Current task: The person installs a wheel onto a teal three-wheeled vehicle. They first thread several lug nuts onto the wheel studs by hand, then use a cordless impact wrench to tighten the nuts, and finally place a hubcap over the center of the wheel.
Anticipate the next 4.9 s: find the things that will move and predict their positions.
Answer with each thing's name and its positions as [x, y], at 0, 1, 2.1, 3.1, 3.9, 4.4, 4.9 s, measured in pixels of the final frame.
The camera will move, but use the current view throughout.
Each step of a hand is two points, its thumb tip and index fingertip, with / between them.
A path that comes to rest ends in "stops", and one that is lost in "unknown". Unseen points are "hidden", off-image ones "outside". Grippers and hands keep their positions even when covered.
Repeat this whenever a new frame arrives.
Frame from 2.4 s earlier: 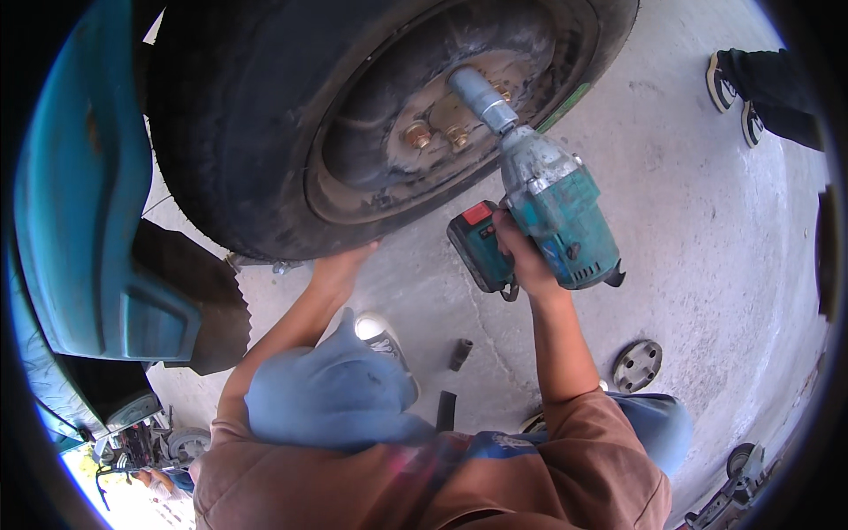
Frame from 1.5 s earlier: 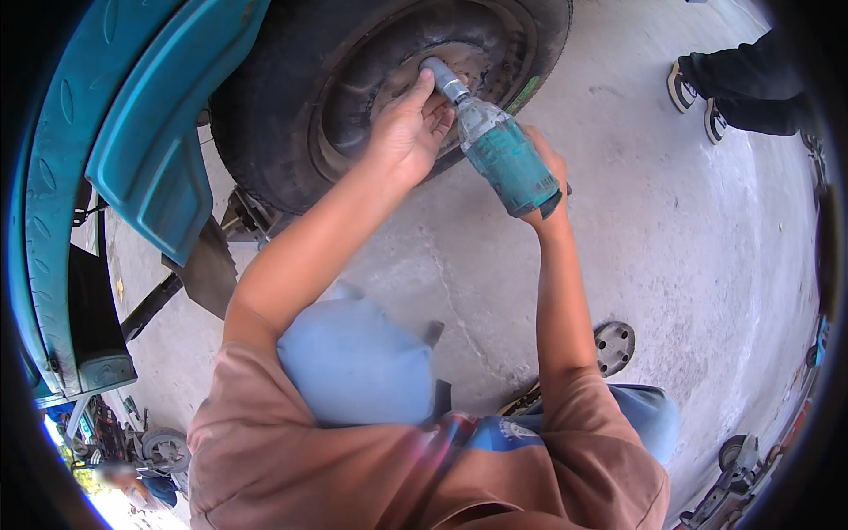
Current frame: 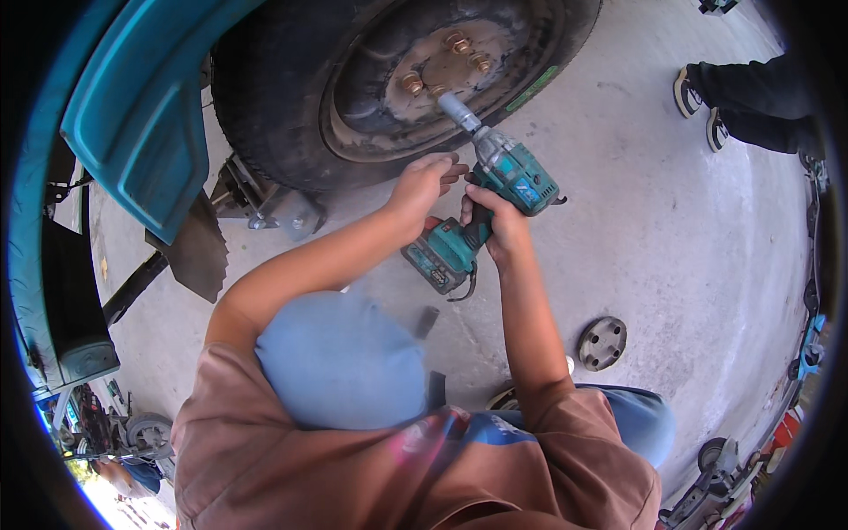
teal cordless impact wrench: [501, 179] [510, 180] [487, 179] [489, 185] [511, 217] [596, 260] [632, 297]
left hand: [448, 161]/[459, 158] [443, 134]/[452, 142] [413, 143]/[424, 147] [431, 122]/[440, 135] [472, 137]/[469, 139] [482, 138]/[489, 155] [513, 193]/[505, 193]
right hand: [467, 186]/[467, 181] [484, 190]/[485, 179] [451, 197]/[455, 193] [456, 194]/[459, 184] [484, 224]/[487, 206] [570, 278]/[569, 266] [619, 313]/[628, 292]

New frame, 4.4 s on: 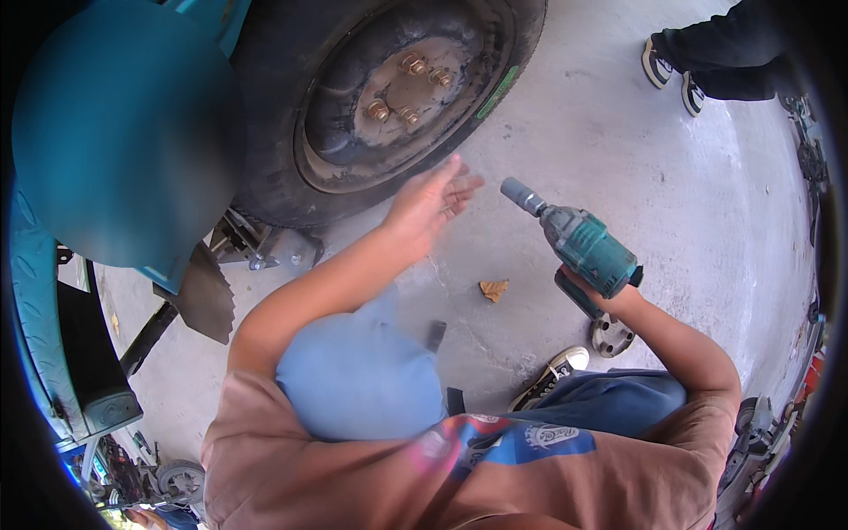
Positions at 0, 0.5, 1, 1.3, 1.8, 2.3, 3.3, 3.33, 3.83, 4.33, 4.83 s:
teal cordless impact wrench: [586, 249] [633, 280] [655, 352] [649, 359] [662, 349] stops
round gray hubcap: [612, 334] [612, 334] [612, 334] [612, 334] [621, 305] [545, 211] [430, 117] [432, 118] [421, 107] stops
left hand: [455, 152]/[467, 166] [494, 199]/[488, 200] [439, 298]/[423, 294] [444, 303]/[426, 291] [502, 237]/[491, 238] [519, 237]/[497, 202] [428, 166]/[424, 158] [429, 165]/[427, 160] [415, 147]/[423, 156] [412, 141]/[420, 148] [407, 145]/[419, 147]
right hand: [566, 271]/[564, 259] [623, 297]/[627, 274] [652, 374]/[662, 357] [644, 372]/[658, 358] [612, 334]/[611, 327] [591, 202]/[573, 180] [434, 134]/[490, 62] [435, 133]/[490, 63] [436, 110]/[481, 61] [438, 106]/[474, 61] [434, 112]/[468, 65]

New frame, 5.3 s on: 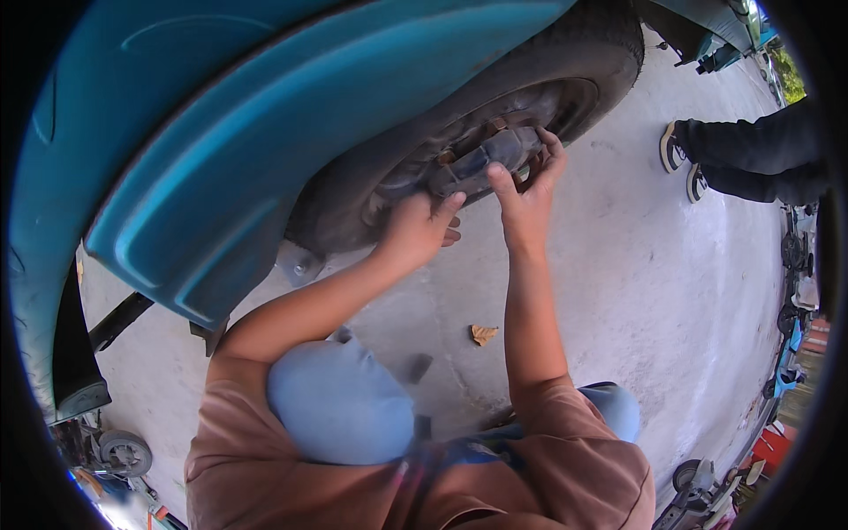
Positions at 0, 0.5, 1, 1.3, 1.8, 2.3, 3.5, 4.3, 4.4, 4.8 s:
left hand: [464, 194]/[452, 210] [469, 190]/[484, 210] [491, 220]/[488, 215] [479, 197]/[479, 192] [473, 208]/[471, 207] [450, 164]/[460, 173] [448, 153]/[470, 156] [473, 192]/[472, 204] [457, 213]/[466, 216] [436, 239]/[445, 226]
right hand: [485, 165]/[542, 130] [478, 150]/[538, 125] [472, 167]/[535, 125] [482, 165]/[525, 135] [478, 158]/[511, 147] [497, 149]/[508, 139] [519, 147]/[510, 145] [526, 144]/[529, 147] [521, 202]/[551, 210] [479, 251]/[494, 242]

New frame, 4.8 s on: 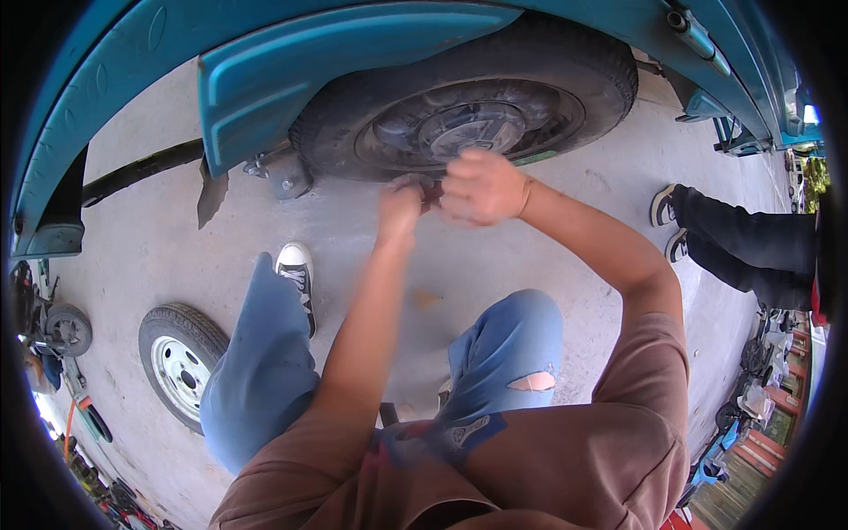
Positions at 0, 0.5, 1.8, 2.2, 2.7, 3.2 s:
left hand: [415, 193]/[426, 184] [364, 217]/[359, 204] [439, 170]/[441, 146] [384, 179]/[386, 152] [464, 205]/[472, 171] [471, 246]/[485, 221]
right hand: [445, 208]/[460, 204] [432, 235]/[438, 224] [544, 184]/[514, 195] [505, 197]/[492, 207] [506, 108]/[498, 131] [515, 210]/[506, 229]

